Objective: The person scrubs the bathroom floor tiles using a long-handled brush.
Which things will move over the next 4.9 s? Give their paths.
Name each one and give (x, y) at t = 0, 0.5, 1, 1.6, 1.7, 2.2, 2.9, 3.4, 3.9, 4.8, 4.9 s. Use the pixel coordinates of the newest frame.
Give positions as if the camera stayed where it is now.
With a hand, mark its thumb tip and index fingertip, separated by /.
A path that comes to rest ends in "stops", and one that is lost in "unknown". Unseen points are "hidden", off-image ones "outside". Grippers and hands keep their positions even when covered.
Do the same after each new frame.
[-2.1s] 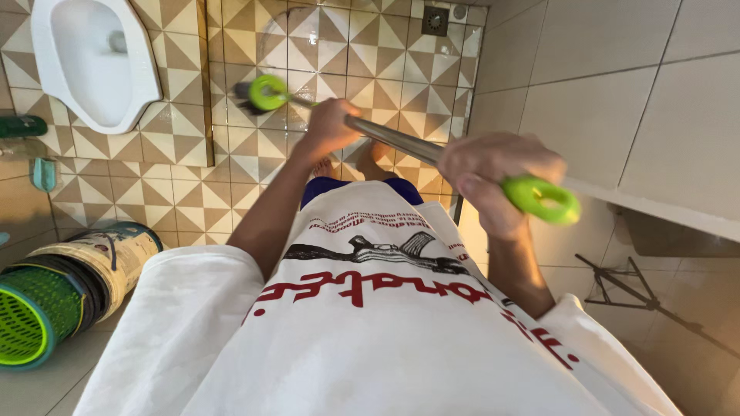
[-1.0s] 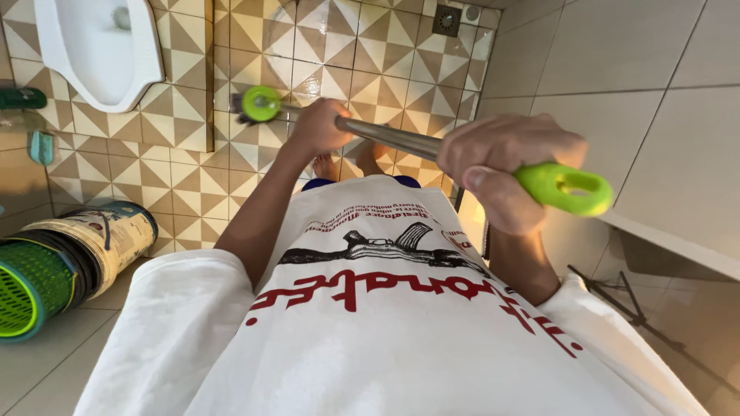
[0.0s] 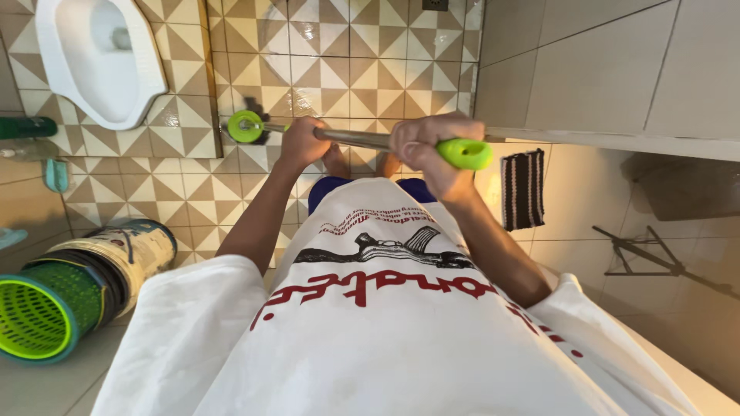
long-handled green mop brush: (333, 135) (441, 106) (391, 109) (394, 99) (406, 97) (356, 130) (417, 103) (347, 118) (420, 112) (336, 88) (359, 94)
left hand: (333, 137)/(328, 140) (456, 103)/(438, 99) (384, 110)/(375, 108) (409, 97)/(393, 100) (421, 94)/(400, 93) (358, 135)/(347, 137) (426, 100)/(412, 99) (346, 123)/(340, 121) (434, 109)/(424, 105) (355, 82)/(338, 94) (386, 89)/(366, 99)
right hand: (408, 145)/(432, 161) (469, 147)/(477, 175) (470, 147)/(480, 166) (398, 197)/(436, 199) (388, 195)/(432, 193) (432, 180)/(458, 191) (395, 173)/(430, 183) (433, 164)/(455, 176) (392, 186)/(413, 193) (386, 146)/(405, 163) (385, 152)/(410, 168)

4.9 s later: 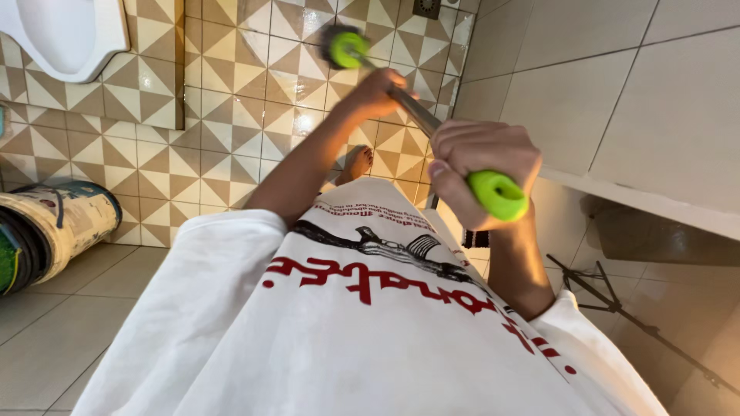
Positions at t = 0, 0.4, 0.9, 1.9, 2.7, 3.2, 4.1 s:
long-handled green mop brush: (402, 98) (408, 115) (314, 112) (384, 138) (424, 119) (331, 119) (425, 122)
left hand: (419, 97)/(397, 102) (424, 110)/(409, 112) (321, 95)/(310, 102) (390, 139)/(385, 136) (434, 123)/(430, 114) (338, 115)/(329, 117) (440, 120)/(430, 116)
right hand: (442, 163)/(465, 184) (390, 171)/(417, 191) (352, 174)/(369, 187) (465, 244)/(514, 235) (370, 154)/(397, 168) (376, 197)/(412, 201) (404, 202)/(440, 203)

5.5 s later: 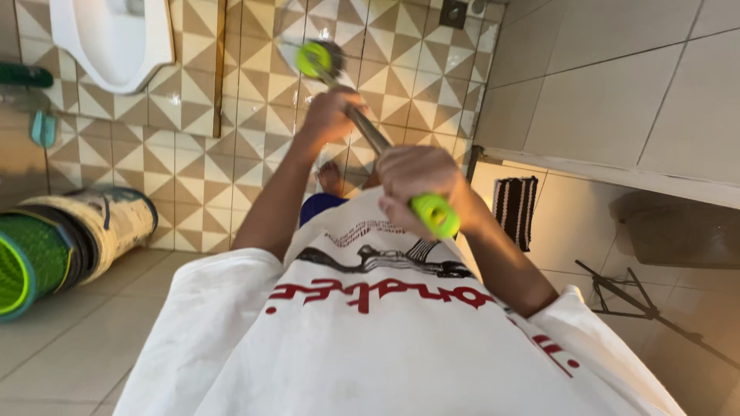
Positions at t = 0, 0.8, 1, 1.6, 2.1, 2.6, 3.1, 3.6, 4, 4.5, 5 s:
long-handled green mop brush: (357, 118) (434, 122) (427, 128) (315, 144) (379, 111) (289, 154) (397, 133) (438, 122) (344, 96) (471, 75) (446, 94)
left hand: (368, 109)/(356, 110) (445, 125)/(427, 121) (432, 129)/(419, 127) (320, 149)/(315, 148) (403, 108)/(385, 107) (306, 153)/(298, 155) (409, 132)/(402, 133) (438, 118)/(425, 122) (326, 97)/(328, 74) (460, 85)/(467, 83) (425, 98)/(429, 90)
right hand: (382, 198)/(413, 212) (404, 184)/(440, 197) (424, 199)/(464, 208) (381, 197)/(413, 201) (343, 181)/(371, 183) (337, 195)/(373, 201) (413, 200)/(448, 215) (473, 181)/(512, 198) (412, 133)/(441, 145) (459, 148)/(512, 156) (497, 160)/(533, 176)

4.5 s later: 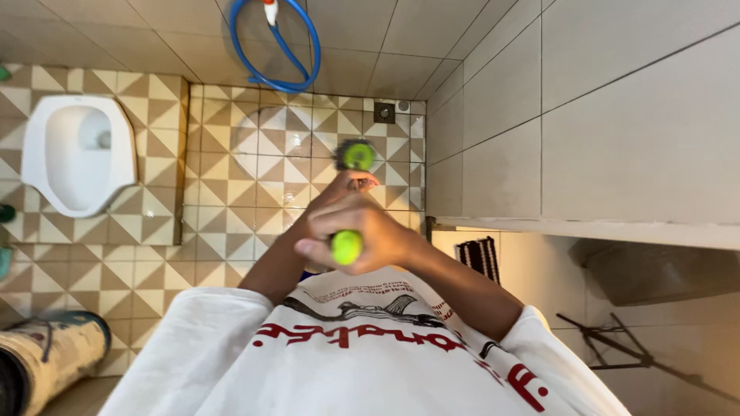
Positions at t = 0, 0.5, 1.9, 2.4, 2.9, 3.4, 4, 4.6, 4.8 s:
long-handled green mop brush: (354, 187) (333, 203) (317, 194) (361, 189) (331, 183) (370, 199) (333, 183) (353, 183) (354, 180)
left hand: (370, 190)/(375, 188) (339, 203)/(342, 197) (311, 199)/(322, 195) (372, 207)/(378, 206) (333, 198)/(338, 196) (374, 213)/(380, 212) (336, 191)/(333, 191) (357, 192)/(360, 191) (364, 192)/(367, 191)
right hand: (308, 246)/(347, 247) (327, 252)/(357, 260) (342, 216)/(363, 231) (335, 199)/(361, 213) (358, 197)/(376, 214) (354, 223)/(378, 234) (348, 209)/(372, 228) (341, 217)/(362, 231) (314, 207)/(332, 218)

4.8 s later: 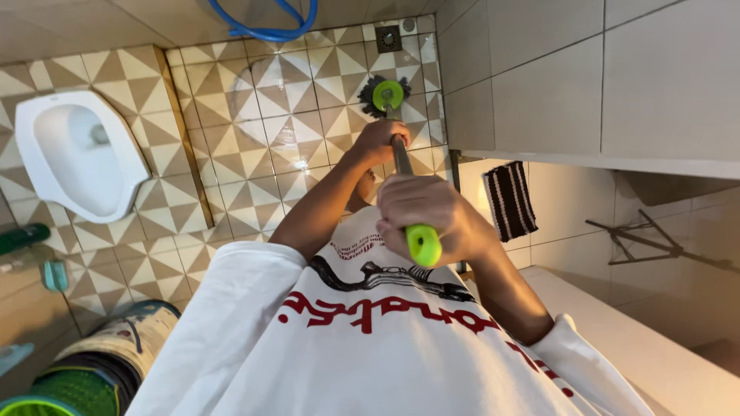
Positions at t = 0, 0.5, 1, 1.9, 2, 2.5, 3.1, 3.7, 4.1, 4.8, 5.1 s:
long-handled green mop brush: (399, 150) (284, 172) (330, 149) (355, 159) (375, 159) (439, 162) (347, 165) (424, 181) (416, 164) (361, 148) (409, 146)
left hand: (403, 147)/(406, 145) (292, 167)/(296, 167) (350, 149)/(356, 146) (349, 166)/(355, 165) (364, 165)/(366, 165) (444, 166)/(424, 164) (337, 168)/(333, 166) (424, 183)/(411, 181) (416, 165)/(406, 169) (351, 153)/(351, 143) (416, 150)/(402, 147)
right hand: (381, 225)/(405, 234) (332, 207)/(352, 217) (304, 199)/(335, 211) (420, 186)/(436, 203) (439, 185)/(459, 202) (458, 188)/(488, 197) (401, 203)/(411, 214) (436, 226)/(462, 242) (426, 197)/(455, 214) (399, 189)/(425, 207) (388, 197)/(423, 211)

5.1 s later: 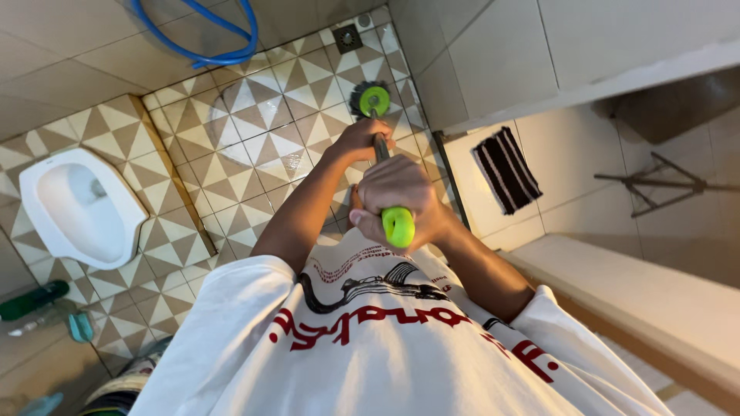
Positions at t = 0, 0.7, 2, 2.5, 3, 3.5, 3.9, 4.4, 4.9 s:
long-handled green mop brush: (380, 146) (251, 192) (230, 195) (332, 144) (251, 193) (311, 163) (341, 164) (274, 188) (314, 171)
left hand: (394, 145)/(380, 144) (263, 188)/(260, 189) (249, 184)/(246, 184) (368, 131)/(363, 129) (272, 177)/(269, 171) (341, 151)/(336, 144) (374, 140)/(354, 147) (290, 174)/(278, 180) (349, 150)/(339, 147)
right hand: (357, 209)/(395, 216) (278, 230)/(304, 229) (243, 234)/(259, 239) (256, 223)/(284, 234) (273, 255)/(289, 264) (308, 249)/(343, 259) (293, 281)/(331, 279) (307, 252)/(331, 257) (245, 282)/(291, 277)

